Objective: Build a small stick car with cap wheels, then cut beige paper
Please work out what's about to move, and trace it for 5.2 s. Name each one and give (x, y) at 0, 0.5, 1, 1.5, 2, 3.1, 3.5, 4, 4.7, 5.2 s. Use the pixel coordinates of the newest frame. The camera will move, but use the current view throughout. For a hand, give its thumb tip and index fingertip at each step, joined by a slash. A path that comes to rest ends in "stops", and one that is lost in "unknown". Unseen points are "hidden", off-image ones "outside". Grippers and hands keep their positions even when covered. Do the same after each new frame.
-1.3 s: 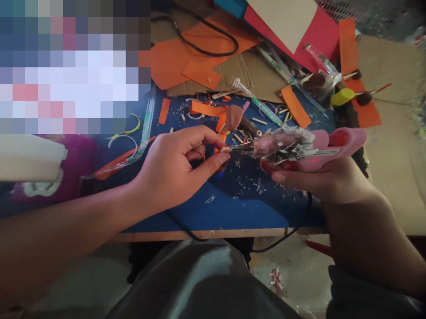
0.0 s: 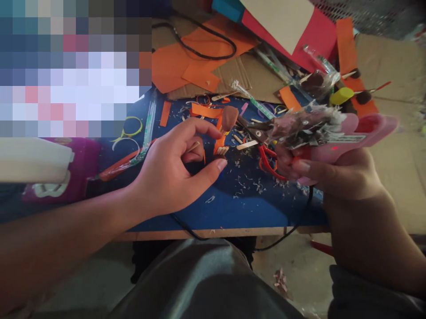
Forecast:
pink hot glue gun: (326, 135) (348, 121) (356, 107) outside (360, 115) (329, 125) (329, 123) stops
short wooden stick: (194, 147) (191, 144) (184, 148) hidden hidden hidden (211, 130) (226, 142) (225, 147) (224, 147)
left hand: (224, 163)/(222, 144) (235, 171)/(218, 141) (227, 161)/(214, 149) (223, 166)/(222, 157) (216, 159)/(232, 157) (175, 123)/(183, 119) (207, 139)/(197, 131) (223, 147)/(210, 137) (217, 144)/(213, 145) (212, 145)/(214, 146)
right hand: (287, 165)/(286, 138) (320, 166)/(310, 140) (311, 172)/(308, 122) outside/(420, 81) (360, 126)/(360, 117) (349, 122)/(351, 104) (250, 148)/(243, 139) (241, 149)/(227, 147) (237, 153)/(234, 155) (235, 152)/(236, 153)

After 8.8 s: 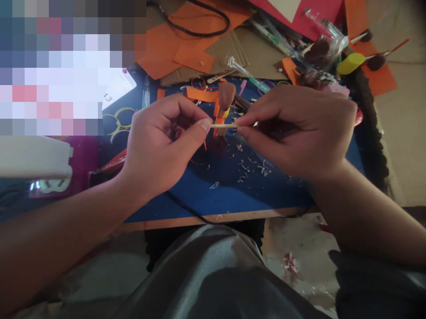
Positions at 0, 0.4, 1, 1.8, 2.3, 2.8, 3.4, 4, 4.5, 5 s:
left hand: (223, 124)/(204, 129) (218, 126)/(208, 130) (213, 126)/(209, 130) (218, 124)/(208, 129) (213, 122)/(208, 129) (220, 123)/(207, 128) (219, 123)/(207, 129) (220, 125)/(210, 129) (219, 122)/(209, 127) (213, 117)/(206, 125)

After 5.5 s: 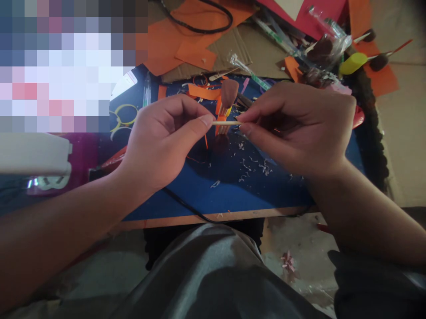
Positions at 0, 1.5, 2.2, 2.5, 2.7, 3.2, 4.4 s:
short wooden stick: (226, 122) (224, 123) (223, 90) (240, 105) (256, 120) (255, 127) (252, 130)
stick car with bottle cap wheels: (223, 119) (222, 123) (224, 117) (236, 134) (248, 151) (249, 154) (248, 155)
left hand: (217, 117)/(210, 124) (230, 160)/(225, 139) (237, 173)/(219, 152) (245, 198)/(233, 165) (247, 226)/(245, 184) (254, 231)/(247, 189) (254, 232)/(241, 190)
right hand: (239, 132)/(240, 129) (261, 117)/(243, 103) (267, 110)/(251, 86) unknown

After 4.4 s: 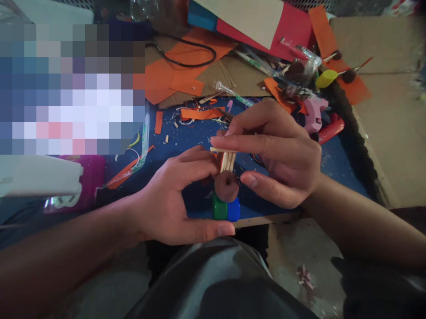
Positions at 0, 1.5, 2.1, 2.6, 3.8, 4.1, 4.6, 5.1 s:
short wooden stick: (227, 150) (228, 149) (223, 139) (206, 120) (166, 98) (191, 120) stops
stick car with bottle cap wheels: (226, 170) (225, 168) (223, 163) (218, 152) (192, 129) (200, 138) (196, 132) (195, 131)
left hand: (238, 237)/(223, 200) (230, 230)/(226, 196) (229, 225)/(226, 193) (221, 224)/(228, 177) (198, 165)/(180, 152) (214, 170)/(201, 160) (215, 165)/(212, 140) (214, 163)/(209, 143)

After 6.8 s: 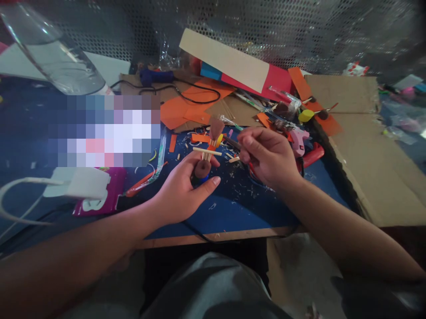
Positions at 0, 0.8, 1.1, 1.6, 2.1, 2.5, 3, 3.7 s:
short wooden stick: (207, 152) (194, 145) (209, 130) (210, 124) (209, 127) (210, 122) (208, 127) (214, 117)
stick car with bottle cap wheels: (208, 155) (213, 162) (213, 155) (210, 156) (210, 158) (210, 157) (208, 158) (211, 154)
left hand: (217, 177)/(216, 168) (219, 180)/(203, 160) (215, 166)/(200, 151) (220, 168)/(199, 148) (224, 170)/(206, 150) (222, 171)/(202, 150) (224, 170)/(207, 148) (222, 171)/(210, 167)
right hand: (241, 140)/(241, 138) (234, 158)/(224, 142) (225, 166)/(224, 152) (223, 188)/(219, 161) (222, 188)/(219, 162) (222, 185)/(218, 161) (219, 190)/(218, 161) (220, 181)/(223, 158)

